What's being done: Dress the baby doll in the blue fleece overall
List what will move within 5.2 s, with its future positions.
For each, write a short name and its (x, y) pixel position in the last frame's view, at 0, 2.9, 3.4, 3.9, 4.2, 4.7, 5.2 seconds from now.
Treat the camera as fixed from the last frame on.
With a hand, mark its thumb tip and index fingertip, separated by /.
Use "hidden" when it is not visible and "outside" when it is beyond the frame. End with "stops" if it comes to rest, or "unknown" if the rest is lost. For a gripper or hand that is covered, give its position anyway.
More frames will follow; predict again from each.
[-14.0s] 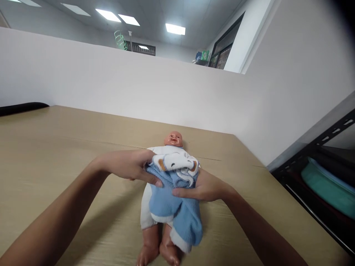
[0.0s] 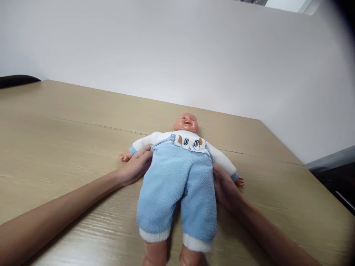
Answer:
baby doll in white outfit: (182, 153) (180, 158) (182, 160) (181, 160) stops
blue fleece overall: (177, 185) (172, 190) (176, 194) (175, 192) (173, 195) (173, 189) (174, 189)
right hand: (208, 162)/(201, 157) (209, 172)/(207, 180) (211, 167)/(206, 180) (214, 168)/(206, 159) (209, 162)/(204, 163) (199, 159)/(201, 166) (207, 158)/(205, 157)

